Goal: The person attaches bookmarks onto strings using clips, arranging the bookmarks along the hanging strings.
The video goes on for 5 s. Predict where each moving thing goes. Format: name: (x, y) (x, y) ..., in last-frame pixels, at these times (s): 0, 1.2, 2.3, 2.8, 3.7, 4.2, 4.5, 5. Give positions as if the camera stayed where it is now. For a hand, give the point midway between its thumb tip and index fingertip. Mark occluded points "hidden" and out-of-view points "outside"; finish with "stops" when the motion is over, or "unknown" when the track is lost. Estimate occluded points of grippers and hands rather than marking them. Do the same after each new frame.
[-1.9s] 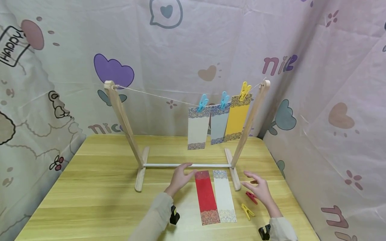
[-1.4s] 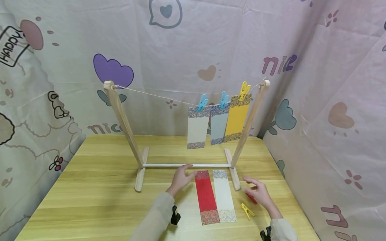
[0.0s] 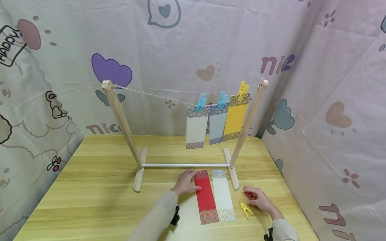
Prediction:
red bookmark: (205, 196) (204, 197) (204, 197) (203, 196) (202, 191) (200, 190) (199, 190) (196, 189)
red clothespin: (250, 195) (250, 194) (249, 190) (250, 189) (248, 184) (244, 181) (241, 179) (235, 175)
left hand: (196, 181) (196, 187) (193, 180) (193, 180) (193, 176) (192, 175) (191, 175) (188, 173)
right hand: (243, 198) (245, 197) (244, 192) (247, 192) (247, 186) (243, 183) (240, 181) (234, 177)

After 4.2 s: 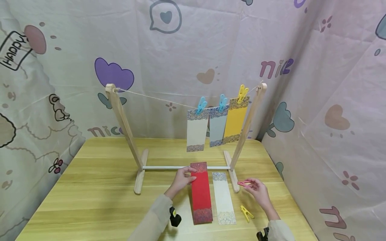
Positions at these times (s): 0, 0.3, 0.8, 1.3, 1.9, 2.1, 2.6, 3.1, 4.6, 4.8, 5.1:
red bookmark: (201, 192) (200, 192) (197, 191) (192, 190) (186, 187) (183, 186) (181, 181) (178, 176) (177, 159) (177, 157) (178, 152)
red clothespin: (244, 183) (241, 181) (236, 177) (230, 173) (223, 167) (221, 165) (217, 158) (212, 151) (202, 127) (201, 124) (199, 119)
left hand: (192, 177) (192, 177) (189, 175) (183, 174) (176, 172) (174, 171) (171, 167) (167, 161) (167, 144) (167, 142) (168, 138)
right hand: (243, 186) (240, 184) (234, 179) (227, 174) (221, 168) (219, 165) (215, 158) (210, 151) (200, 127) (199, 124) (198, 119)

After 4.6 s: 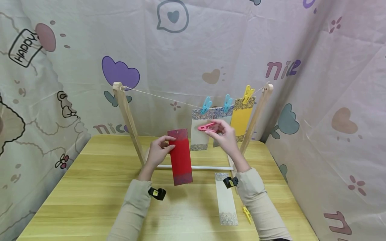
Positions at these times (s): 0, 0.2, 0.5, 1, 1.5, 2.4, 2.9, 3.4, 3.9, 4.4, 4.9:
red bookmark: (180, 158) (181, 156) (182, 151) (182, 145) (180, 142) (178, 134) (177, 132) (178, 131) (177, 129) (176, 130) (182, 131)
red clothespin: (206, 127) (205, 124) (204, 119) (203, 112) (200, 107) (192, 98) (189, 100) (187, 102) stops
left hand: (171, 143) (172, 141) (172, 137) (173, 131) (172, 127) (169, 119) (169, 119) (171, 119) (171, 117) (169, 120) (168, 122)
right hand: (205, 127) (204, 124) (203, 119) (202, 113) (197, 107) (188, 97) (186, 99) (184, 100) (183, 101) (186, 94) (196, 99)

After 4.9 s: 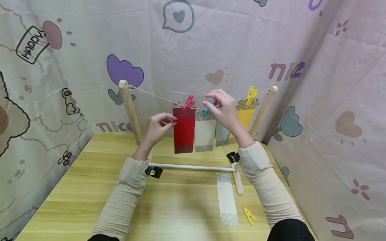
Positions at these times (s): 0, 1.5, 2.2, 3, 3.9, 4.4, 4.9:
left hand: (171, 121) (168, 141) (173, 151) (180, 161) (190, 170) (196, 173) (200, 175)
right hand: (200, 99) (229, 136) (233, 150) (237, 168) (241, 188) (244, 198) (244, 205)

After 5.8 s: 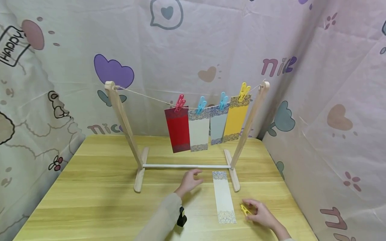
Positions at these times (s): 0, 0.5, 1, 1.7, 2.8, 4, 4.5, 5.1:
white bookmark: (223, 196) (223, 196) (223, 196) (223, 196) (220, 200) (218, 205) stops
left hand: (199, 178) (204, 180) (211, 184) (215, 188) (211, 192) (207, 197) (206, 193) (207, 191)

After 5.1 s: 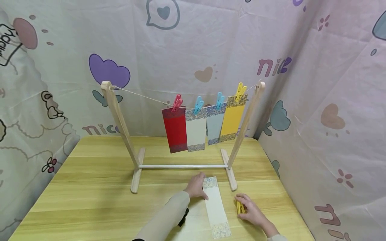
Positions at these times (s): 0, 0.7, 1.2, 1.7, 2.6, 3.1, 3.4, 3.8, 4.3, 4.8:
white bookmark: (215, 206) (217, 209) (215, 203) (213, 198) (204, 195) (199, 194) (196, 195) (192, 194) (186, 192) (182, 190)
yellow clothespin: (240, 208) (237, 201) (235, 200) (235, 193) (227, 181) (223, 178) (221, 177) (219, 174) (215, 172) (209, 167)
left hand: (205, 191) (206, 185) (206, 184) (205, 178) (196, 174) (191, 175) (189, 175) (184, 176) (178, 174) (173, 172)
right hand: (233, 209) (234, 202) (234, 204) (232, 195) (227, 184) (223, 181) (221, 180) (218, 177) (214, 174) (208, 169)

